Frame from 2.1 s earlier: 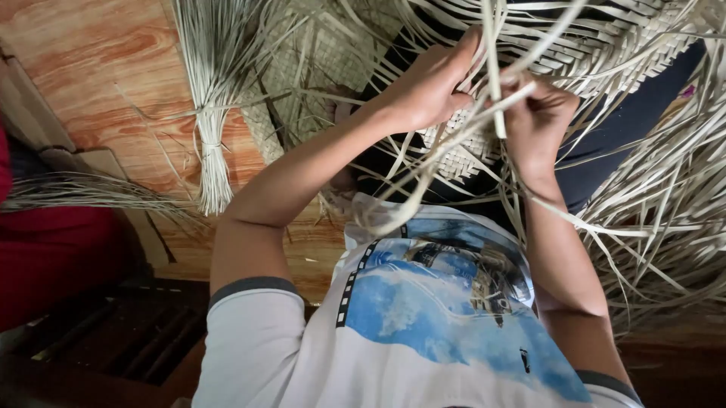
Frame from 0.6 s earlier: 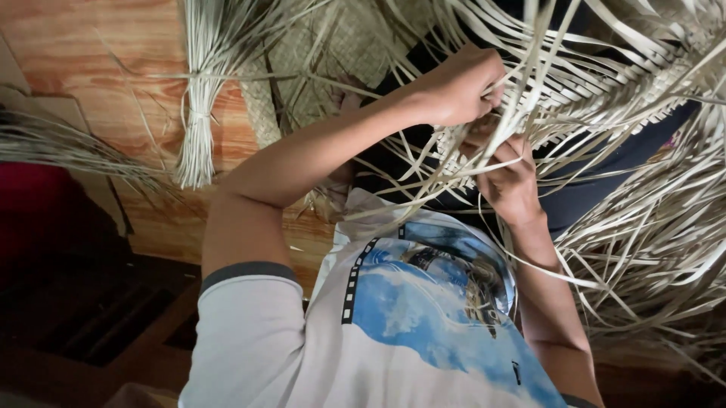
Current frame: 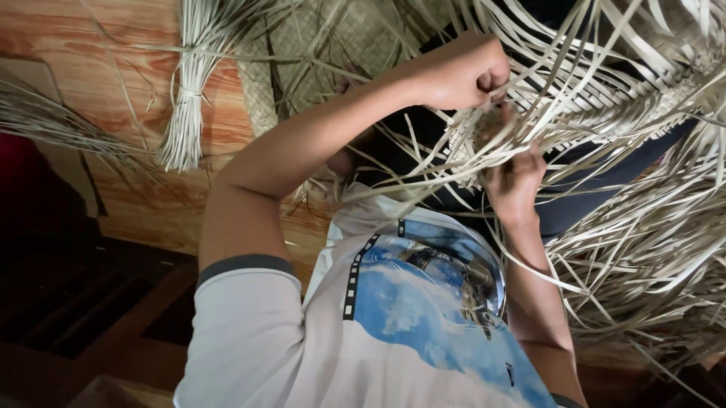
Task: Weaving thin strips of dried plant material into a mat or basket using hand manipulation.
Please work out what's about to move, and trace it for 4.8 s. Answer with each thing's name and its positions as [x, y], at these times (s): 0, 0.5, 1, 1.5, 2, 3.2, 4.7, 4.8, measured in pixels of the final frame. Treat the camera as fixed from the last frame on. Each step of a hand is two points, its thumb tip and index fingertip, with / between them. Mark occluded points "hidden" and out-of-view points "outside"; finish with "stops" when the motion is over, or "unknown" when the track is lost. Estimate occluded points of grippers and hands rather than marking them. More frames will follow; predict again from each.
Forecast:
partly woven straw mat with loose strips: [556, 125] [562, 123] [553, 123] [553, 124] [550, 122] [551, 127] [577, 105] [582, 110]
left hand: [480, 102]/[492, 102] [491, 108]/[494, 99] [493, 113]/[489, 111] [493, 122]/[491, 119] [482, 107]/[490, 100] [479, 106]/[488, 100] [481, 132]/[545, 137] [490, 149]/[516, 135]
right hand: [493, 151]/[501, 110] [494, 118]/[521, 106] [499, 116]/[509, 112] [484, 127]/[500, 119] [468, 143]/[484, 120] [471, 140]/[484, 124] [473, 177]/[464, 156] [475, 174]/[465, 144]

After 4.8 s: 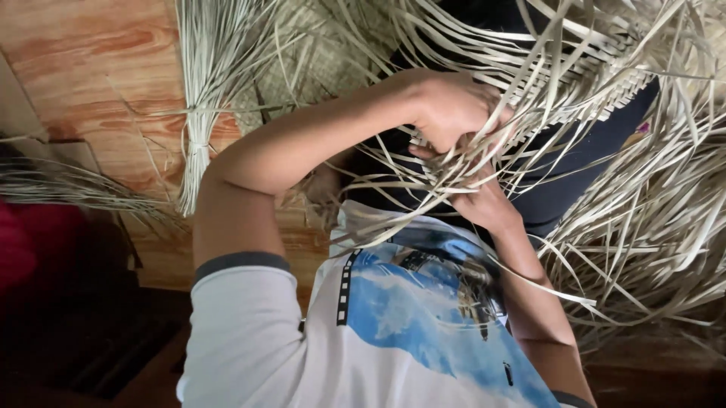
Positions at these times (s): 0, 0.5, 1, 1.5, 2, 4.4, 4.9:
partly woven straw mat with loose strips: [528, 113] [535, 126] [524, 125] [534, 107] [522, 164] [558, 110] [525, 140]
left hand: [455, 161]/[477, 145] [575, 181]/[586, 181] [586, 51]/[609, 55] outside [621, 116]/[638, 111] unknown
right hand: [448, 185]/[431, 160] [438, 204]/[405, 173] [439, 227]/[447, 144] [424, 277]/[410, 238] [477, 242]/[440, 217] [544, 311]/[534, 290] [556, 362]/[547, 337]

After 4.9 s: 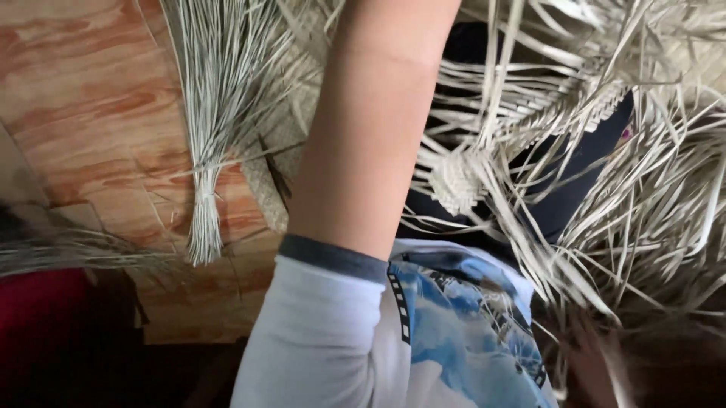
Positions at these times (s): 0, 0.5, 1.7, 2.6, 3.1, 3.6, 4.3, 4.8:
partly woven straw mat with loose strips: [516, 136] [541, 151] [487, 134] [464, 138] [469, 139] [473, 138] [482, 136] [490, 137]
right hand: [576, 359]/[564, 334] [605, 368]/[588, 359] [498, 238]/[483, 219] [420, 146]/[418, 144] [425, 142]/[428, 140] [423, 154]/[429, 153] [430, 150]/[424, 134] [418, 174]/[428, 160]

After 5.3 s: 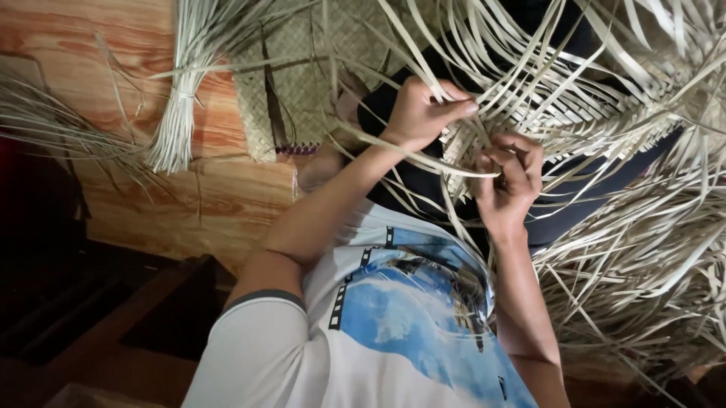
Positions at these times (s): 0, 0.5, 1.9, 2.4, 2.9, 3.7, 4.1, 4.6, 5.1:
partly woven straw mat with loose strips: [542, 136] [539, 134] [523, 122] [552, 130] [553, 126] [532, 124] [544, 126] [543, 118] [541, 120]
left hand: [481, 108]/[476, 101] [446, 132]/[438, 146] [492, 101]/[484, 100] [480, 121]/[481, 110] [488, 98]/[476, 84] [482, 89]/[485, 83] [487, 92]/[490, 85] [487, 87]/[483, 86] [483, 88]/[482, 86]
right hand: [484, 149]/[481, 150] [472, 148]/[478, 145] [604, 279]/[584, 285] [495, 206]/[471, 211] [493, 221]/[498, 215] [512, 133]/[493, 127] [519, 133]/[499, 133] [526, 132]/[504, 122] [521, 127]/[503, 120]

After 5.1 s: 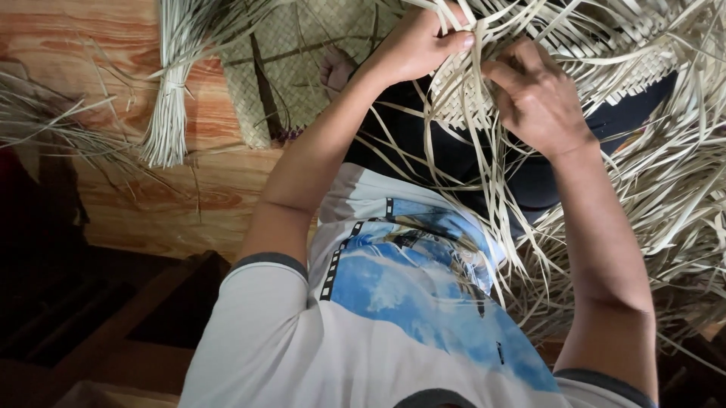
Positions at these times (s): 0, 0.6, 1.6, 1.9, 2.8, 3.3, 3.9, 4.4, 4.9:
partly woven straw mat with loose strips: [528, 68] [528, 73] [529, 74] [531, 75] [536, 77] [533, 79] [539, 77] stops
left hand: [466, 42]/[464, 40] [467, 45]/[456, 31] [472, 41]/[458, 28] [472, 42]/[462, 31] [480, 43]/[468, 29] [477, 46]/[465, 38] [474, 50]/[468, 38] [475, 57]/[475, 53] [477, 55]/[475, 51]
right hand: [508, 80]/[489, 73] [523, 59]/[498, 60] [530, 71]/[502, 65] [531, 69]/[496, 62] [532, 75]/[504, 63] [526, 82]/[497, 72] [528, 81]/[501, 76] [513, 102]/[491, 105] [509, 109]/[491, 105]

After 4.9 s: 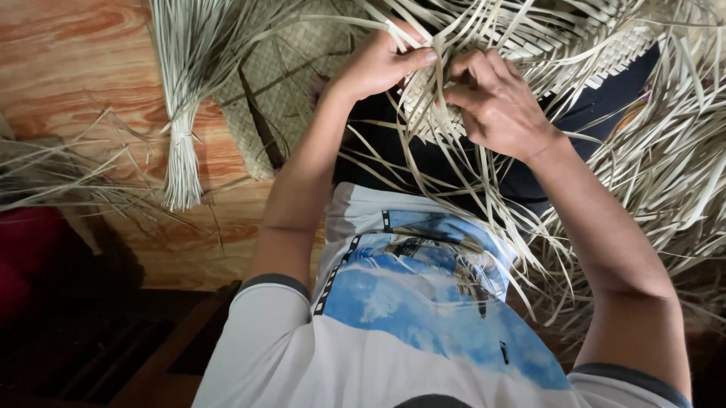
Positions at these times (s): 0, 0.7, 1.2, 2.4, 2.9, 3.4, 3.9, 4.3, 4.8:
partly woven straw mat with loose strips: [499, 70] [497, 68] [499, 68] [492, 67] [476, 68] [465, 73] [459, 77] stops
left hand: [431, 59]/[429, 55] [428, 62]/[428, 53] [429, 61]/[423, 58] [426, 58]/[424, 54] [426, 36]/[422, 42] [393, 71]/[379, 83] [381, 122]/[384, 123] [383, 119]/[386, 113] [379, 115]/[385, 113]
right hand: [473, 103]/[454, 103] [473, 101]/[455, 104] [474, 96]/[450, 93] [441, 88]/[440, 71] [440, 133]/[419, 119] [406, 128]/[409, 126] [404, 130]/[404, 127] [393, 135]/[396, 133] [396, 133]/[398, 135]

